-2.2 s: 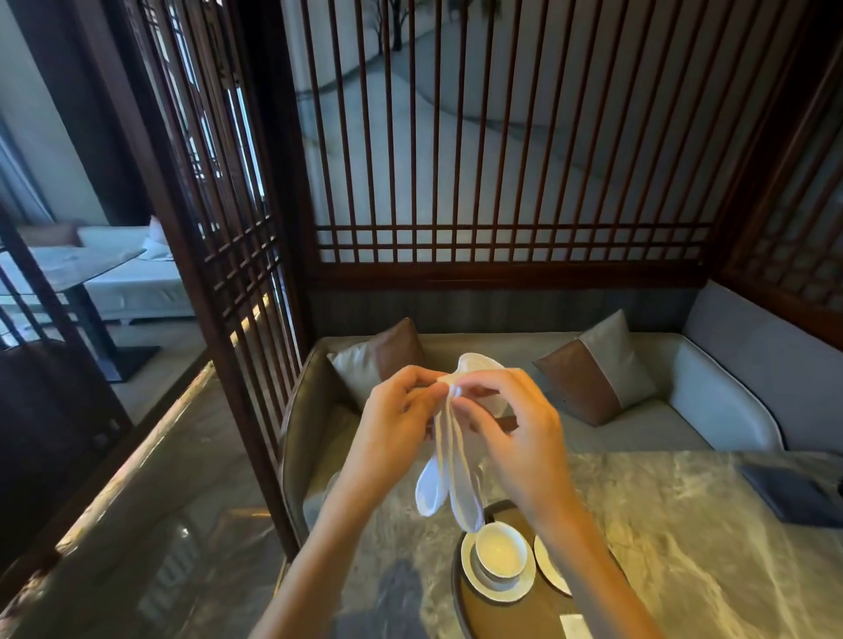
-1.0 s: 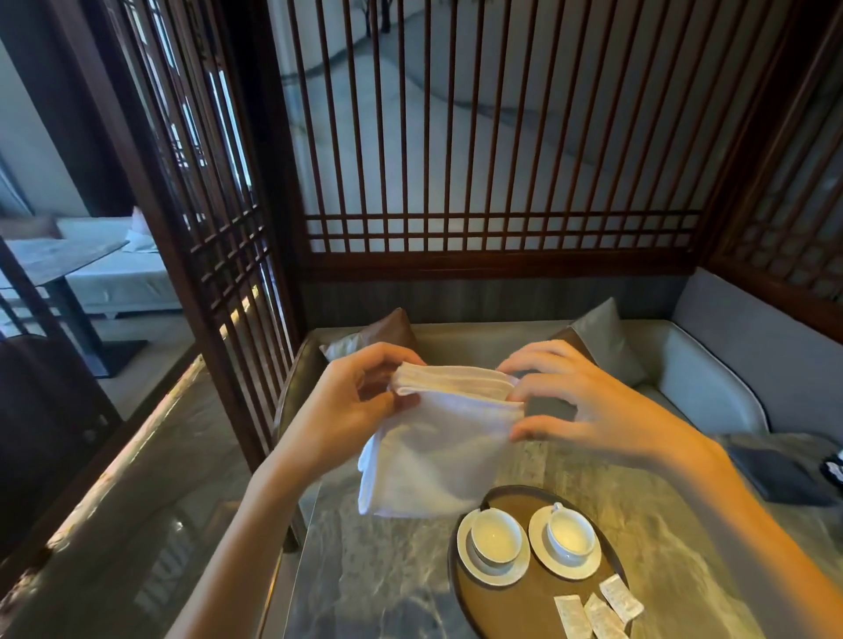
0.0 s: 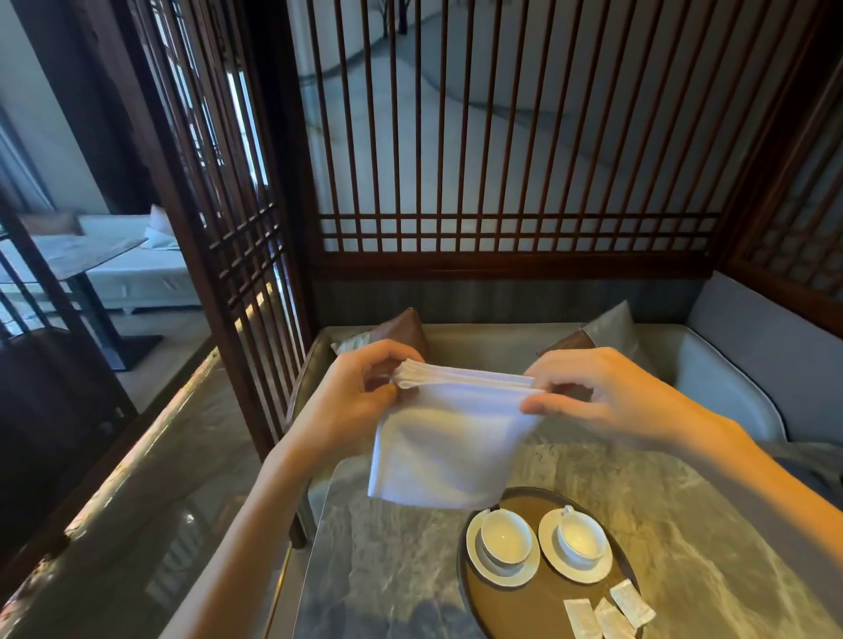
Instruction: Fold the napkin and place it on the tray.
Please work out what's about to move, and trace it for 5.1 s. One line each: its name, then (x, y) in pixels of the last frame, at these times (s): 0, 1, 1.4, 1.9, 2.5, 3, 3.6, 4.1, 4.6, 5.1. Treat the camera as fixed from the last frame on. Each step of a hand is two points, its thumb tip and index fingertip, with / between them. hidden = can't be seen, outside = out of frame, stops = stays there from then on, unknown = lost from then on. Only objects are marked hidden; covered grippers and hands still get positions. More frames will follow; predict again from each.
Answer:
white cloth napkin: (450, 435) (464, 469) (475, 486) (477, 455) (489, 456) (489, 458) (496, 471) (498, 474) (512, 481) (526, 511)
left hand: (407, 385)/(428, 364) (432, 456)/(445, 436) (442, 479)/(453, 438) (432, 431)/(438, 410) (388, 461)/(425, 478) (424, 458)/(432, 474) (429, 463)/(427, 446) (470, 464)/(455, 432) (460, 449)/(465, 456) (467, 474)/(472, 485)
right hand: (523, 406)/(527, 414) (488, 434)/(474, 443) (513, 481)/(493, 463) (533, 449)/(522, 412) (542, 456)/(543, 466) (558, 435)/(539, 432) (545, 450)/(538, 417) (551, 439)/(544, 419) (568, 456)/(560, 439) (584, 478)/(570, 482)

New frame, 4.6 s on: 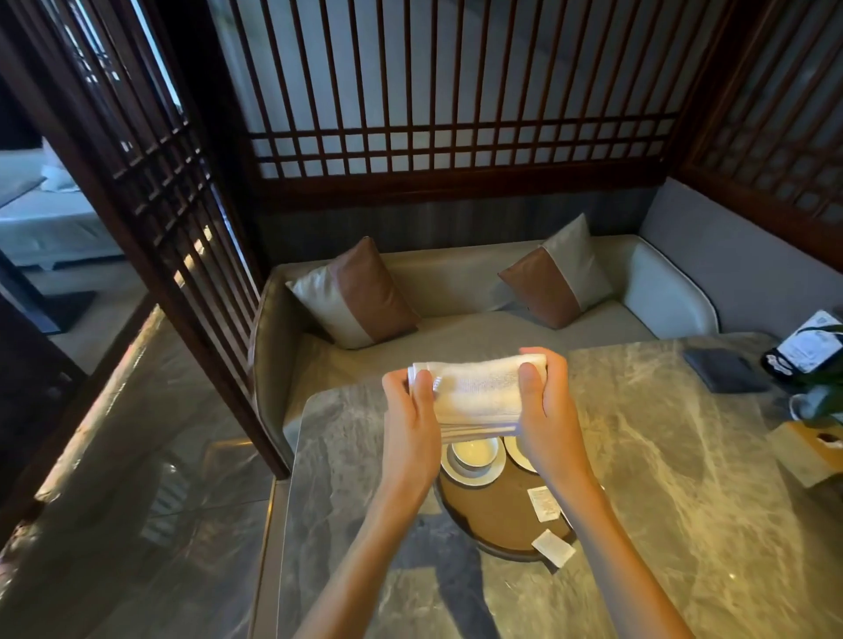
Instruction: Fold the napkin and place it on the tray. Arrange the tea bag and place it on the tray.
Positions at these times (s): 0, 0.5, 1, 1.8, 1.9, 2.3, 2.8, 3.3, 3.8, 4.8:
white cloth napkin: (477, 395) (491, 421) (508, 481) (502, 505) (500, 506) stops
bunch of white tea bag packets: (548, 514) (548, 514) (548, 514) (548, 514) (548, 514) (548, 514) (548, 514) (548, 514) (627, 448) (674, 419)
left hand: (422, 370)/(428, 376) (432, 394)/(438, 403) (483, 468)/(472, 473) (473, 510)/(463, 484) (473, 518)/(464, 489) (497, 530)/(470, 499) (499, 551)/(478, 503) (500, 507)/(485, 490) (556, 530)/(536, 559) (580, 502)/(585, 495)
right hand: (530, 365)/(523, 350) (546, 384)/(533, 390) (537, 463)/(535, 459) (520, 496)/(525, 476) (521, 495)/(524, 477) (509, 522)/(516, 487) (511, 534)/(510, 499) (598, 497)/(595, 491) (563, 490)/(560, 490) (579, 485)/(578, 473)

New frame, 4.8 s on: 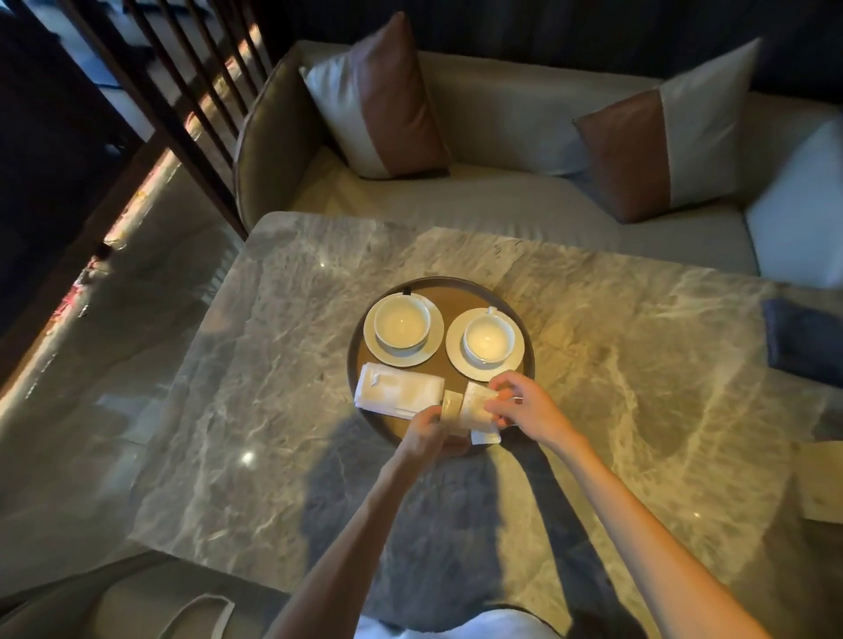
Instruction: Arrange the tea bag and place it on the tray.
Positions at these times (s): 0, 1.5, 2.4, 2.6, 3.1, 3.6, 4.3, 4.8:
bunch of white tea bag packets: (473, 411) (469, 406) (543, 393) (612, 395) (659, 409) (641, 404) stops
left hand: (458, 428)/(474, 422) (472, 412)/(480, 405) (537, 405)/(543, 411) (611, 402)/(607, 415) (648, 417)/(660, 405) (631, 415)/(628, 388) (625, 412)/(638, 376) (623, 414)/(639, 383)
right hand: (488, 407)/(491, 395) (475, 403)/(476, 394) (579, 389)/(579, 386) (646, 402)/(643, 397) (671, 415)/(679, 401) (641, 418)/(674, 403) (632, 419)/(658, 400) (629, 415)/(654, 399)

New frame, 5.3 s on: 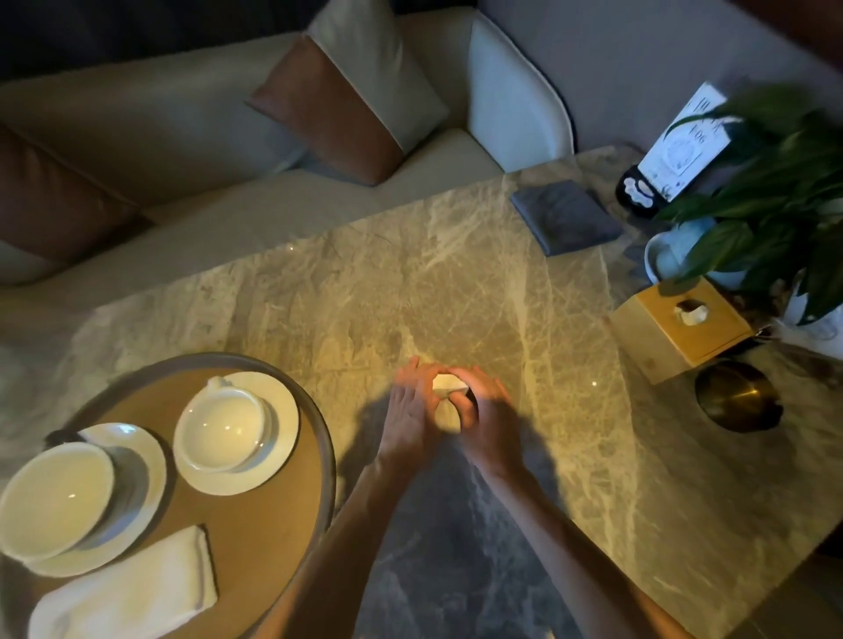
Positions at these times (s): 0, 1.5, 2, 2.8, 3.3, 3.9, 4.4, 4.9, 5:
bunch of white tea bag packets: (449, 386) (227, 537) (261, 528) (264, 523) (268, 526) (273, 518) (265, 524) stops
left hand: (451, 392)/(446, 376) (180, 588)/(202, 553) (234, 548)/(261, 548) (256, 550)/(229, 509) (271, 545)/(255, 511) (257, 568)/(243, 522) outside outside outside
right hand: (459, 388)/(449, 372) (251, 544)/(247, 514) (283, 512)/(296, 507) (274, 536)/(282, 509) (286, 558)/(268, 525) (292, 527)/(267, 487) (151, 619)/(174, 625) (173, 611)/(182, 611) (170, 616)/(186, 613)

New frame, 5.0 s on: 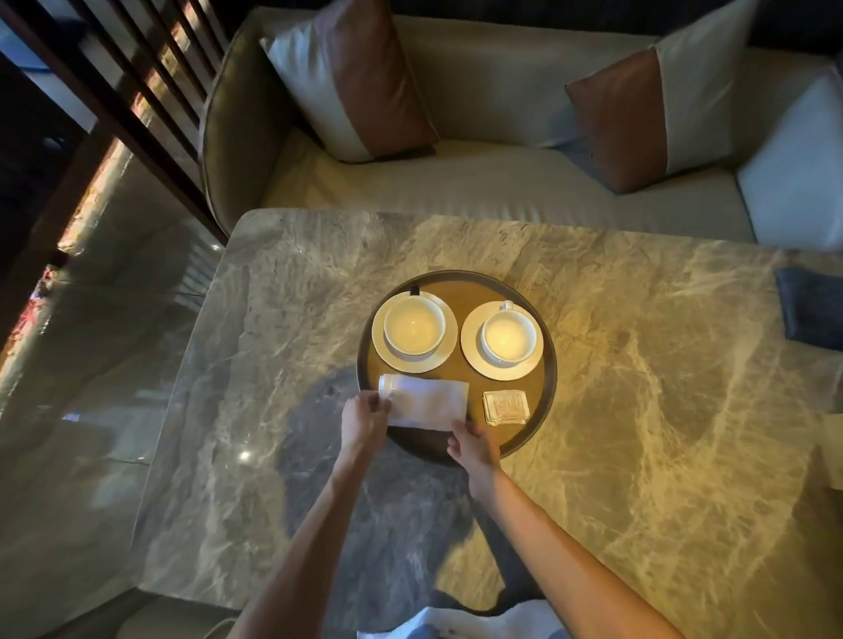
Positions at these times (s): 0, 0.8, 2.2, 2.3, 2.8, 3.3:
left hand: (386, 399)/(387, 404) (438, 377)/(391, 304) (426, 364)/(392, 308) (426, 363)/(393, 306) (375, 359)/(351, 338) (375, 424)/(387, 408)
right hand: (452, 422)/(453, 426) (485, 378)/(541, 309) (497, 378)/(536, 310) (497, 378)/(536, 311) (536, 374)/(561, 349) (529, 430)/(534, 424)

